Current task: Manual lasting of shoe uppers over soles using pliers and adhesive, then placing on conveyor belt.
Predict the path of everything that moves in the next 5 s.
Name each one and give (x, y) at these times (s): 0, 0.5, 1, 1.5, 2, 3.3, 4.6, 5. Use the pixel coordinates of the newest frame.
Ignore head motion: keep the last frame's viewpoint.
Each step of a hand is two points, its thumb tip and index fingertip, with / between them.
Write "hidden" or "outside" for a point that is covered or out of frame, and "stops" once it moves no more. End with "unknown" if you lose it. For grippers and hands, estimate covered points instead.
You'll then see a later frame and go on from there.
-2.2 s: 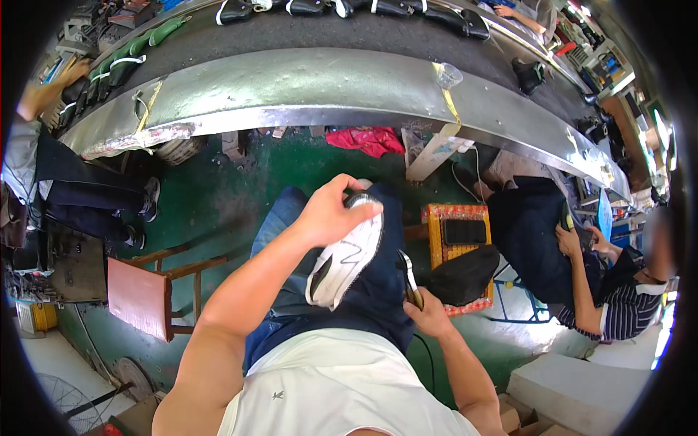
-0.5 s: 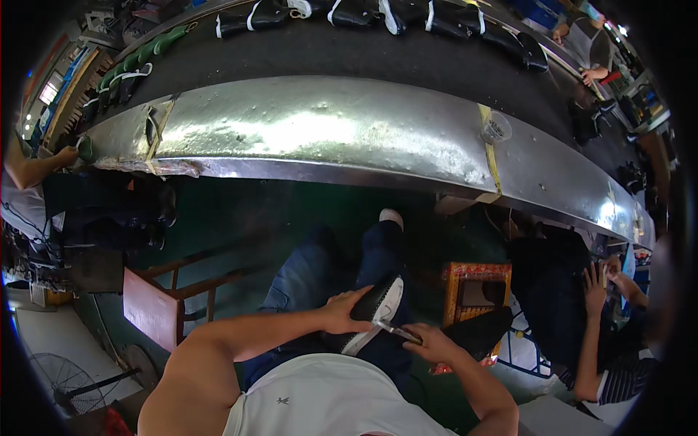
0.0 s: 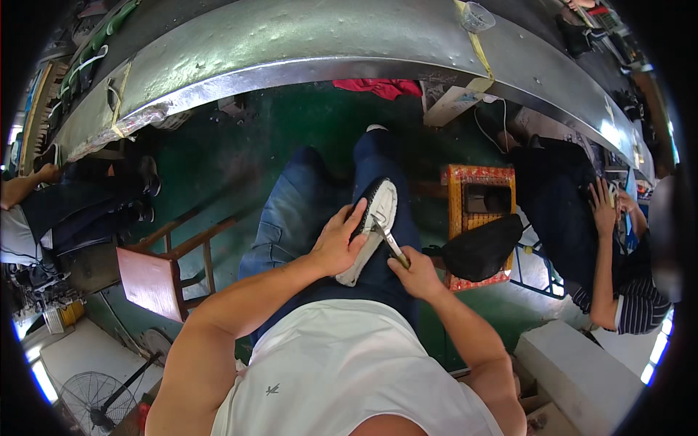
metal lasting pliers: (390, 241) (423, 248) (393, 229) (393, 258) (458, 250) outside outside (537, 9)
black boot with white insole: (368, 230) (377, 237) (379, 237) (379, 235) (364, 213) outside stops
left hand: (363, 238)/(362, 198) (376, 241)/(390, 214) (379, 246)/(356, 206) (365, 266)/(354, 216) (373, 189)/(376, 186) outside (230, 1)/(224, 6) (313, 26)/(316, 2)
right hand: (389, 262)/(397, 258) (420, 269)/(420, 276) (402, 253)/(408, 254) (399, 275)/(404, 272) (449, 268)/(445, 267) outside outside (528, 8)/(527, 10)

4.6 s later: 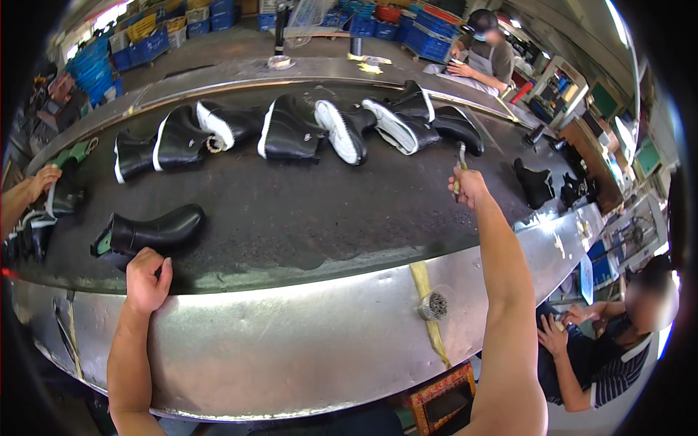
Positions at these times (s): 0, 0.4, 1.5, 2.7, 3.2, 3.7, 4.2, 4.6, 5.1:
metal lasting pliers: (460, 166) (491, 170) (459, 156) (282, 153) (235, 142) (318, 163) (346, 154) (435, 64) (423, 139)
black boot with white insole: (289, 131) (289, 131) (289, 131) (289, 131) (289, 131) (330, 124) (337, 126) (309, 168) (357, 149)
black boot with white insole: (344, 132) (344, 132) (344, 132) (344, 132) (344, 132) (344, 132) (344, 132) (344, 132) (394, 133)
left hand: (165, 261)/(160, 271) (275, 325)/(269, 284) (253, 324)/(245, 286) (320, 308)/(304, 273) (316, 307)/(302, 278) (317, 302)/(304, 283) (315, 304)/(303, 281) (298, 295)/(279, 263) (352, 164)/(322, 164)
right hand: (453, 170)/(451, 176) (482, 172)/(480, 176) (462, 174)/(461, 175) (287, 176)/(291, 173) (238, 167)/(247, 159) (314, 160)/(311, 165) (338, 154)/(333, 161) (423, 115)/(419, 126) (410, 158)/(428, 158)

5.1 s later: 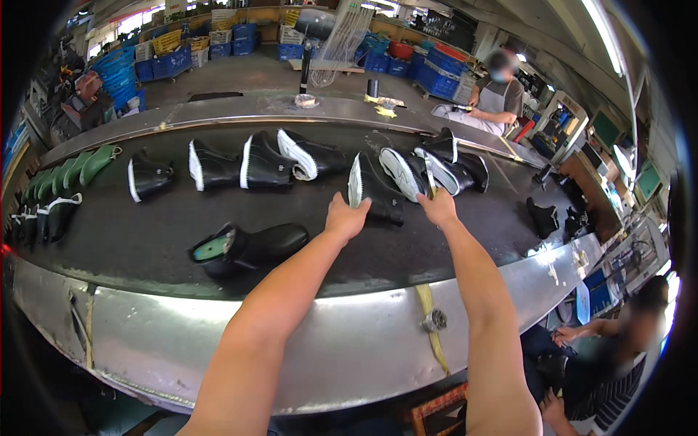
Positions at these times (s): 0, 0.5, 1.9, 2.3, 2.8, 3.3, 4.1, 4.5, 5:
metal lasting pliers: (430, 180) (456, 175) (372, 369) outside outside outside outside outside outside
black boot with white insole: (374, 189) (392, 190) hidden outside outside outside outside outside outside
black boot with white insole: (405, 174) (423, 169) (336, 367) (349, 360) stops
left hand: (367, 200)/(341, 198) (364, 180)/(366, 188) outside outside outside outside outside outside outside
right hand: (417, 197)/(433, 197) (437, 181)/(437, 188) (375, 386)/(392, 364) outside outside outside outside outside outside

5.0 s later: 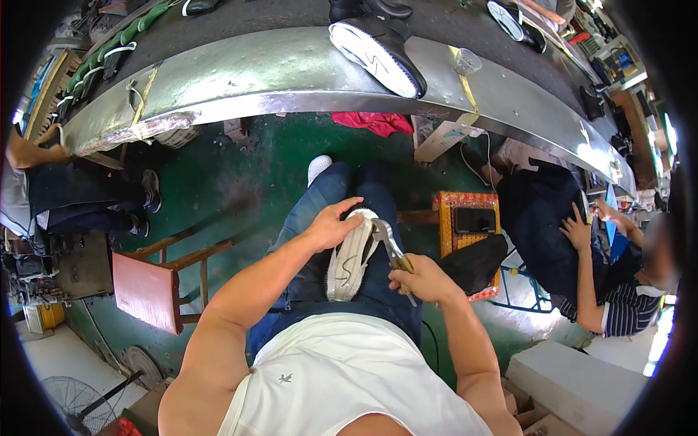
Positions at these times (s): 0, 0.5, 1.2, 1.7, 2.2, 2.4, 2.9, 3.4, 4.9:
metal lasting pliers: (393, 249) (393, 270) (366, 271) (374, 259) (374, 260) (376, 242) (385, 214) (374, 248) (398, 266)
black boot with white insole: (352, 254) (350, 252) (357, 249) (365, 250) (359, 239) (361, 240) (362, 242) (365, 244) (377, 244)
left hand: (362, 218)/(362, 201) (337, 243)/(342, 226) (352, 278)/(337, 235) (345, 259)/(345, 237) (334, 230)/(338, 229) (342, 234)/(340, 223) (362, 256)/(364, 226) (357, 270)/(338, 240) (362, 249)/(357, 250)
right hand: (394, 269)/(395, 269) (393, 297)/(394, 293) (384, 290)/(381, 279) (393, 279)/(398, 267) (382, 285)/(382, 268) (393, 264)/(395, 249) (389, 243)/(395, 244) (382, 269)/(389, 268) (408, 285)/(406, 271)

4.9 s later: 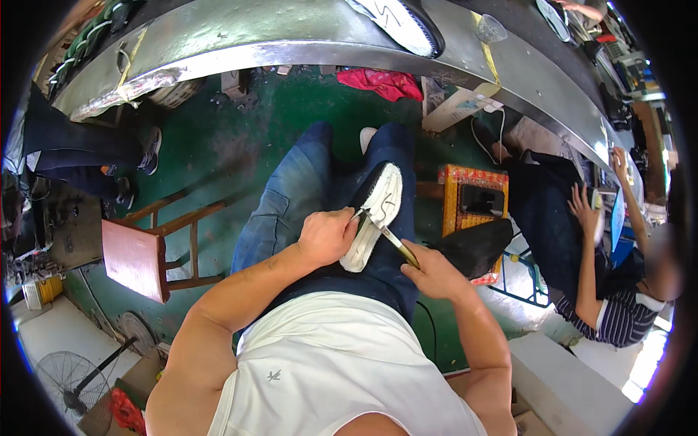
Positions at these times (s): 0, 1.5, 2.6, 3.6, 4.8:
metal lasting pliers: (394, 241) (386, 219) (381, 252) (382, 246) (462, 104)
black boot with white insole: (372, 215) (375, 201) (370, 210) (377, 215) outside
left hand: (356, 220)/(350, 220) (364, 212)/(359, 176) (378, 219)/(360, 181) (365, 250)/(347, 195) outside
right hand: (403, 264)/(402, 247) (386, 239)/(388, 243) (394, 273)/(403, 270) (393, 260)/(399, 260) (436, 126)/(461, 107)

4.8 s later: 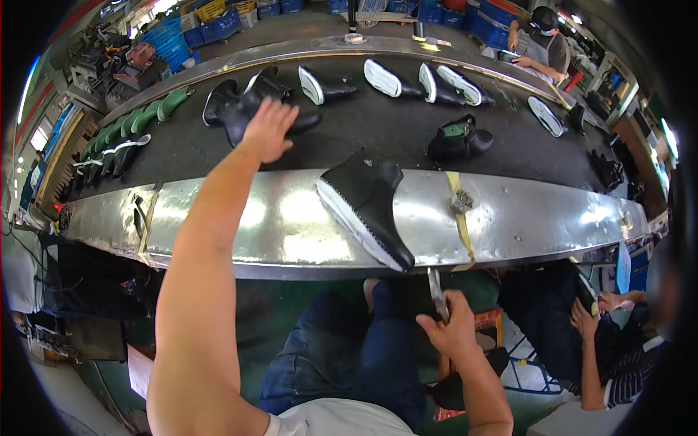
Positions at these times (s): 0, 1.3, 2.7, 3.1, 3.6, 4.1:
metal lasting pliers: (437, 294) (379, 392) (380, 373) (384, 366) (387, 392) (366, 395)
black boot with white insole: (273, 118) (264, 209) (264, 209) hidden hidden hidden
black boot with white insole: (365, 207) (351, 378) (360, 369) (360, 368) (370, 365) (368, 369)
left hand: (287, 145)/(291, 115) (354, 372)/(353, 344) (349, 367)/(347, 340) (337, 383)/(340, 349) (358, 398)/(339, 361) (351, 394)/(344, 370)
right hand: (413, 322)/(438, 294) (376, 410)/(376, 404) (373, 388)/(384, 390) (370, 388)/(381, 380) (395, 410)/(396, 397) (389, 412)/(395, 402)

